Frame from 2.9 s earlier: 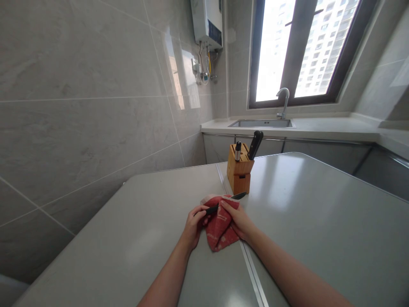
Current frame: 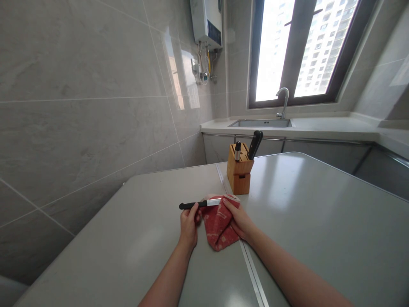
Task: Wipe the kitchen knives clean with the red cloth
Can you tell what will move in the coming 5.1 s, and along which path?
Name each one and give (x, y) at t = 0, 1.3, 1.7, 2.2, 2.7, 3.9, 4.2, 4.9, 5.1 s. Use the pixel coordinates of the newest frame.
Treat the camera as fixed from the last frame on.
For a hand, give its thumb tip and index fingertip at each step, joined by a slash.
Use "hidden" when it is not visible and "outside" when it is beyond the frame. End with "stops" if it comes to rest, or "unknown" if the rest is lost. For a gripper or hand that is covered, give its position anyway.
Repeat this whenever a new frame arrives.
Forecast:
small black-handled knife: (207, 203) (200, 206) (201, 208) (199, 208) (198, 209) (207, 208) (211, 206) (214, 205) (216, 205)
left hand: (198, 203)/(199, 211) (191, 202)/(192, 208) (196, 202)/(199, 214) (193, 201)/(197, 214) (193, 201)/(195, 213) (202, 205)/(205, 212) (206, 206)/(210, 212) (197, 202)/(205, 214) (193, 201)/(199, 216)

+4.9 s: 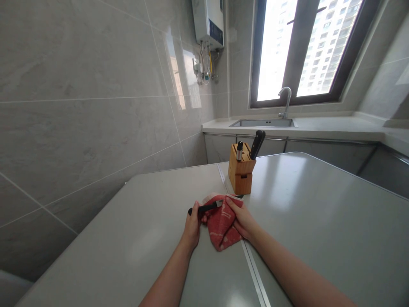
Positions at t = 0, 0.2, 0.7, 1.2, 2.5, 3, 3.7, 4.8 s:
left hand: (198, 202)/(206, 213) (195, 201)/(200, 215) (207, 205)/(210, 214) (204, 204)/(209, 215) (206, 205)/(209, 219) (206, 205)/(208, 218) (207, 206)/(210, 213) (202, 203)/(203, 213)

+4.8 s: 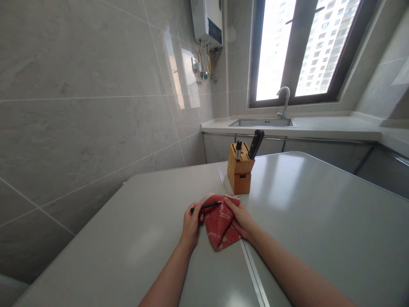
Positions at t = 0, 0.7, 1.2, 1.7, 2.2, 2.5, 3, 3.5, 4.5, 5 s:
small black-handled knife: (216, 204) (211, 203) (206, 203) (204, 204) (202, 204) (201, 204) (202, 204) (203, 204) (221, 204) (221, 203)
left hand: (201, 203)/(202, 213) (194, 201)/(197, 209) (186, 201)/(191, 208) (183, 202)/(190, 207) (179, 203)/(187, 209) (179, 203)/(186, 208) (180, 202)/(187, 211) (185, 201)/(189, 209) (209, 206)/(211, 214) (210, 207)/(212, 215)

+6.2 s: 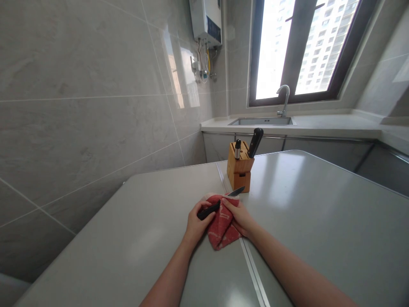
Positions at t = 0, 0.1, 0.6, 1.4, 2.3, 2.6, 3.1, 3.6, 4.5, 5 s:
small black-handled knife: (220, 203) (220, 203) (220, 203) (220, 203) (219, 203) (218, 203) (214, 203) (211, 203) (206, 200) (205, 201)
left hand: (214, 213)/(212, 207) (213, 212)/(210, 207) (212, 211)/(209, 208) (213, 210)/(211, 209) (212, 209)/(210, 208) (211, 208)/(209, 208) (207, 206)/(205, 206) (203, 205)/(202, 205) (194, 201)/(194, 203) (192, 201)/(192, 202)
right hand: (224, 200)/(222, 198) (224, 200)/(222, 198) (224, 199)/(222, 199) (225, 198)/(223, 197) (229, 196)/(226, 195) (229, 195)/(226, 196) (229, 194)/(226, 195) (230, 194)/(227, 194) stops

